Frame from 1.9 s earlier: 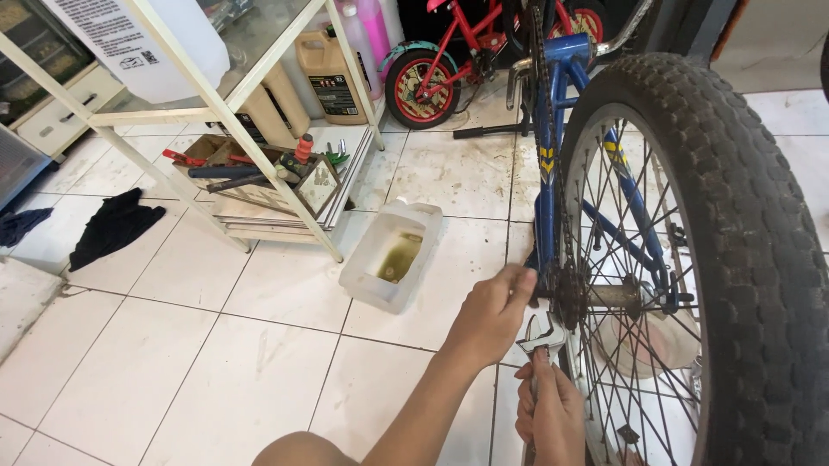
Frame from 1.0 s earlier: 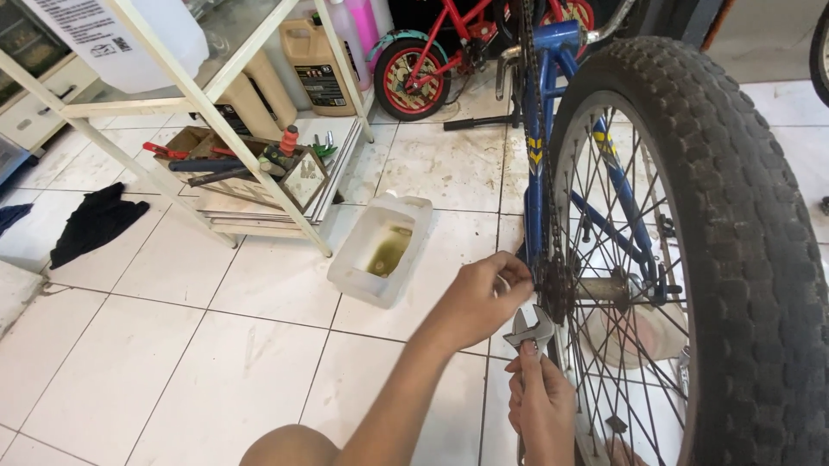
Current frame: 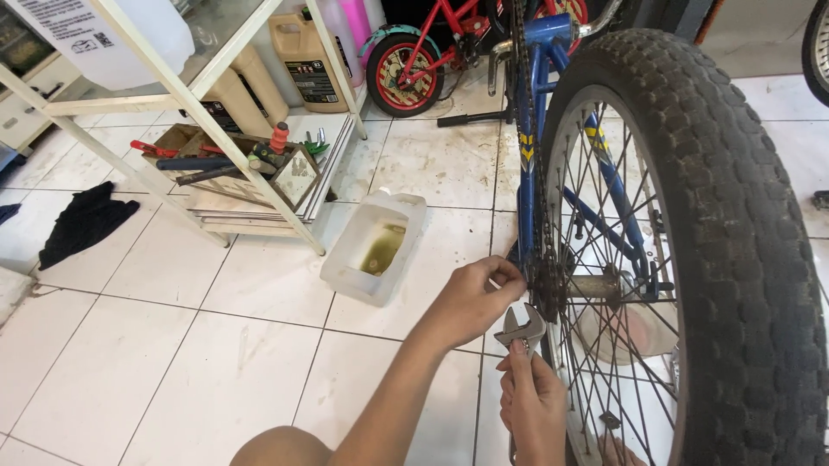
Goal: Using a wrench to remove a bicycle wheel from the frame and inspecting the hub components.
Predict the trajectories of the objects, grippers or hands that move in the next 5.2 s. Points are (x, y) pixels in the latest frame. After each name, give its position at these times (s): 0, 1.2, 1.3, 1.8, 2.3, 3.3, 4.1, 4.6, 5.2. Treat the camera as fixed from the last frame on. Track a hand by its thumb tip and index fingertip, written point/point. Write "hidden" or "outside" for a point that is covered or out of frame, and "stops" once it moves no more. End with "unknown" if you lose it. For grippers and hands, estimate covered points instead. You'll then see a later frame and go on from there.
silver adjustable wrench: (519, 342) (518, 341) (519, 340) (519, 340) (519, 340) (521, 342) (517, 342) (521, 343) (524, 369)
left hand: (522, 279)/(520, 287) (514, 264)/(513, 286) (522, 280)/(517, 282) (515, 269)/(505, 296) (521, 290)/(521, 289) (513, 263)/(507, 306) (517, 270)/(509, 306) (508, 269)/(508, 301) (508, 279)/(506, 318)
right hand: (516, 343)/(501, 375) (516, 342)/(499, 376) (516, 342)/(500, 377) (516, 341)/(500, 377) (516, 342)/(500, 378) (518, 343)/(502, 379) (515, 342)/(496, 378) (519, 341)/(499, 377) (523, 371)/(508, 419)

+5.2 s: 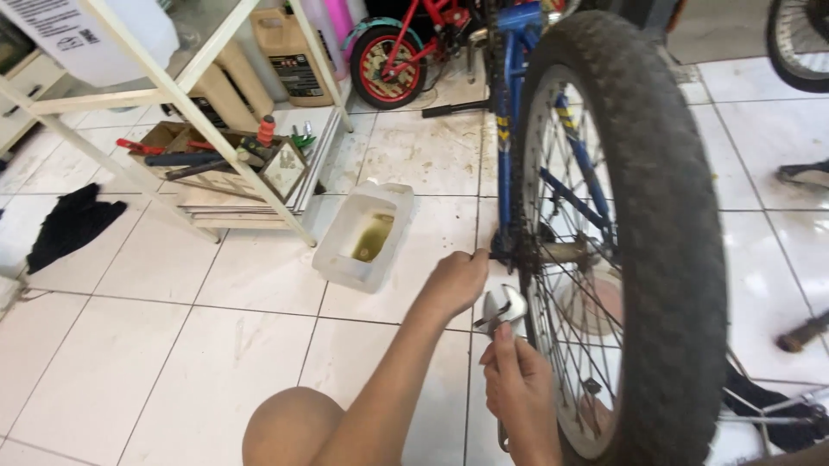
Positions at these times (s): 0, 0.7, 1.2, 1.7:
silver adjustable wrench: (501, 325) (497, 405) (501, 400) (480, 386)
left hand: (486, 246)/(486, 284) (462, 382)/(453, 398) (462, 378)/(456, 396) (445, 386)/(450, 389)
right hand: (500, 326)/(488, 369) (507, 402)/(497, 448) (509, 403)/(495, 450) (485, 387)/(477, 432)

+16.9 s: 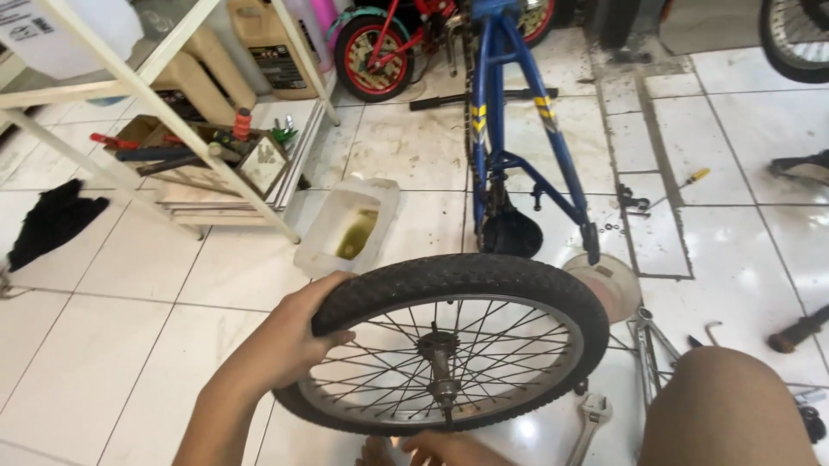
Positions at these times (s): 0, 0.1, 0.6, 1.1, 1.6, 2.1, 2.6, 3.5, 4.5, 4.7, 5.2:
spoked bicycle wheel with black tire: (440, 349) (438, 349) (421, 349) (385, 359) (364, 357) (304, 373) (318, 358) (336, 341) (330, 346) (345, 342) (379, 336)
left hand: (354, 335)/(364, 290) (352, 334)/(358, 281) (327, 321)/(335, 273) (269, 345)/(274, 315) (318, 325)/(278, 252) (327, 346)/(296, 273) (302, 317)/(251, 271) (335, 266)/(301, 231) (321, 277)/(288, 215) (325, 281)/(266, 227) (346, 358)/(348, 364)
right hand: (405, 444)/(399, 453) (424, 431)/(414, 417) (525, 322)/(559, 289) (492, 352)/(511, 313) (439, 341)/(458, 301) (380, 369)/(402, 298) (446, 373)/(473, 362) (453, 355)/(459, 349) (424, 391)/(431, 384) (428, 392)/(434, 384) (453, 388)/(458, 383)

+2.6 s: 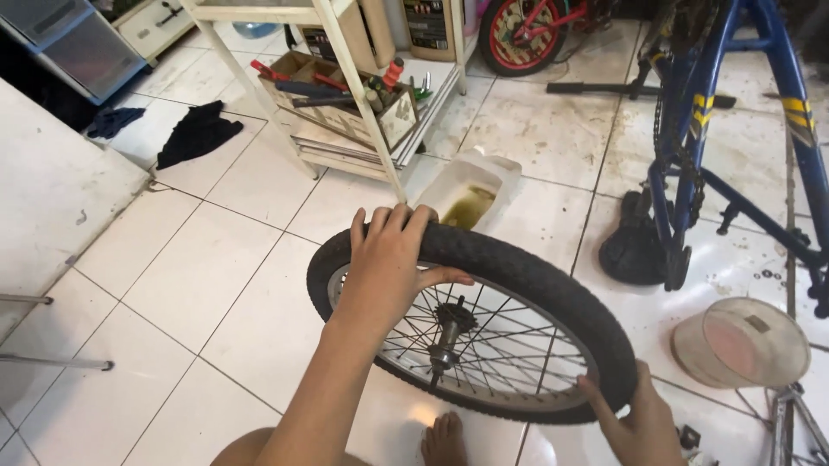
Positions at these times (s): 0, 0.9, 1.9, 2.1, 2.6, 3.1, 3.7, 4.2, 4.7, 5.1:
spoked bicycle wheel with black tire: (460, 326) (472, 314) (474, 319) (477, 318) (505, 321) (512, 321) (489, 308) (438, 323) (422, 352) (424, 354)
left hand: (474, 283)/(430, 223) (504, 239)/(472, 195) (482, 246)/(467, 175) (484, 251)/(441, 181) (463, 332)/(460, 338) (466, 332)/(464, 338) (458, 324)/(442, 331) (398, 342)/(421, 343) (391, 368)/(395, 372) (389, 368)/(406, 367)
right hand: (583, 382)/(612, 380) (589, 365)/(593, 361) (562, 395)/(567, 389) (565, 397)/(568, 390) (587, 401)/(589, 397) (597, 396)/(599, 395) (578, 364)/(602, 351) (523, 380)/(562, 349) (506, 383)/(534, 355) (507, 387)/(546, 357)

